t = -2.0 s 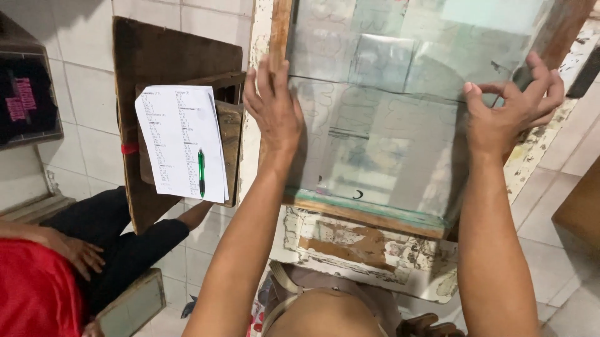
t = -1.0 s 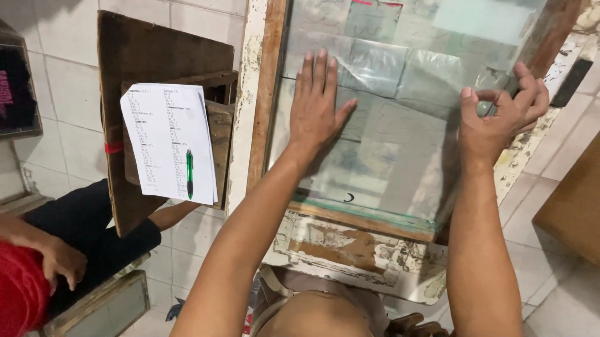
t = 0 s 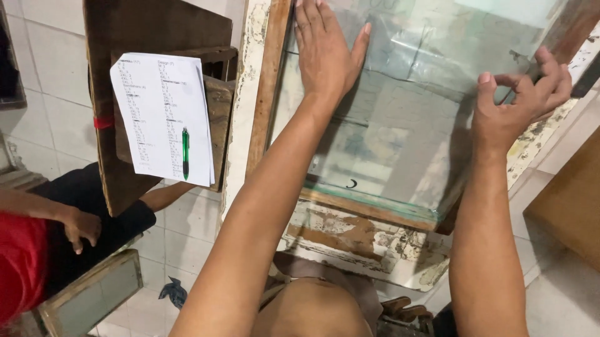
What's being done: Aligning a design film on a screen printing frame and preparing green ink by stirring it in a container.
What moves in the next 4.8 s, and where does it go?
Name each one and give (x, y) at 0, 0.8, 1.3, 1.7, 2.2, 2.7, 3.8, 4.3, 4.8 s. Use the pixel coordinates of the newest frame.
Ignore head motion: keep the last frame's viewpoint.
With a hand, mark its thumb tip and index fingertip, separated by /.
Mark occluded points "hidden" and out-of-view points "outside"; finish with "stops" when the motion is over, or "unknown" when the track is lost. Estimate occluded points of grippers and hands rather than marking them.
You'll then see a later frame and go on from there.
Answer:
left hand: (367, 27)/(318, 2) (358, 55)/(310, 24) (363, 83)/(317, 42) (454, 101)/(418, 30) (401, 103)/(376, 46) (355, 68)/(312, 26) outside unknown
right hand: (486, 75)/(494, 88) (487, 72)/(494, 83) (488, 75)/(492, 80) (493, 74)/(492, 91) (509, 75)/(510, 77) (515, 79)/(513, 80) (500, 274)/(503, 275) (425, 286)/(430, 287) (368, 302)/(364, 300)

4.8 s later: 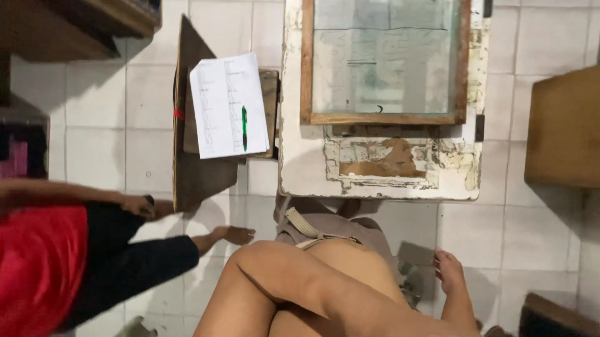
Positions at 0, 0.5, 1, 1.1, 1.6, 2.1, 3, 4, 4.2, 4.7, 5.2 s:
white jar of green ink: hidden outside outside outside outside outside (337, 173) outside outside outside outside
blue plastic spatula: hidden outside outside outside outside outside (371, 171) outside outside outside outside
right hand: (437, 249)/(433, 252) (333, 276)/(331, 275) outside outside outside outside (360, 178)/(361, 159) outside outside outside outside

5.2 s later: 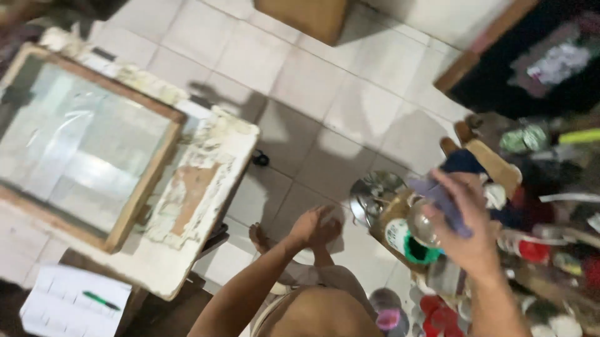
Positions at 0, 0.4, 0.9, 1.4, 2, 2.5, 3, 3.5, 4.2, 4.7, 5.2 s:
clear spray bottle with purple trigger: (435, 213) (191, 258) (134, 264) (143, 269) outside (535, 227) (511, 228) (503, 228) stops
white face mask: (435, 210) (435, 210) (435, 210) (435, 210) (435, 210) (440, 206) (408, 185) (337, 199) hidden hidden hidden
left hand: (332, 224)/(331, 206) (210, 281)/(207, 268) (183, 274)/(188, 267) (204, 249)/(209, 242) (355, 220)/(356, 211) (431, 200)/(432, 189) (401, 187)/(399, 189) (345, 222)/(333, 224) unknown
right hand: (429, 210)/(442, 177) (184, 256)/(190, 244) (133, 256)/(146, 252) (142, 259)/(150, 252) outside (531, 220)/(525, 221) (496, 230)/(509, 222) (352, 220)/(356, 205) unknown

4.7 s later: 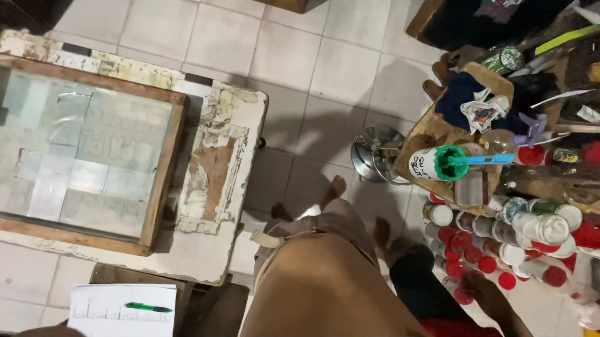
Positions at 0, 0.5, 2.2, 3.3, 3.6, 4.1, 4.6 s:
dark navy cloth: (459, 100) (459, 100) (200, 59) (119, 169) (121, 171) (136, 173) (100, 167)
right hand: (464, 268)/(456, 272) (476, 203)/(469, 204) (176, 27)/(163, 1) (122, 213)/(111, 223) (102, 210)/(89, 214) (141, 211)/(127, 222) (96, 217)/(74, 215)

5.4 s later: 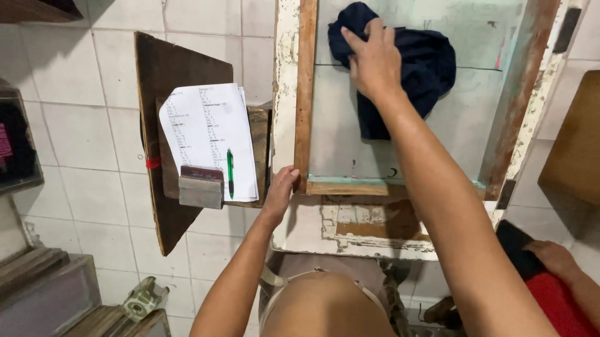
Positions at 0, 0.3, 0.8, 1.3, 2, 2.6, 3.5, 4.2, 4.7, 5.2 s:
wooden screen printing frame: (412, 70) (412, 70) (412, 70) (412, 70) (426, 63) (477, 73) (408, 72) (412, 82) stops
dark navy cloth: (398, 70) (380, 114) (370, 126) (367, 126) (404, 221) (407, 265) (412, 326) outside outside outside
left hand: (297, 169)/(299, 176) (296, 167)/(305, 168) (298, 170)/(306, 170) (299, 170)/(306, 172) (302, 176)/(306, 182) (302, 193)/(299, 208) (306, 162)/(281, 167) outside unknown
right hand: (352, 66)/(339, 36) (342, 141)/(326, 136) (350, 149)/(333, 149) (347, 153)/(328, 155) (392, 253)/(376, 242) (350, 204)/(340, 201) outside/(432, 334) outside outside outside

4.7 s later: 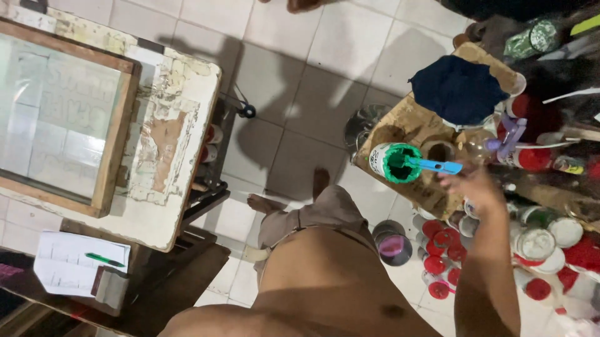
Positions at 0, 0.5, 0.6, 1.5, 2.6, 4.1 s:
white jar of green ink: (396, 162) (393, 159) (393, 154) (131, 242) outside outside
blue plastic spatula: (435, 166) (431, 161) (433, 154) (109, 219) outside outside
right hand: (451, 185)/(444, 165) (368, 168)/(403, 154) (368, 166)/(403, 155) (174, 231)/(138, 200) outside outside

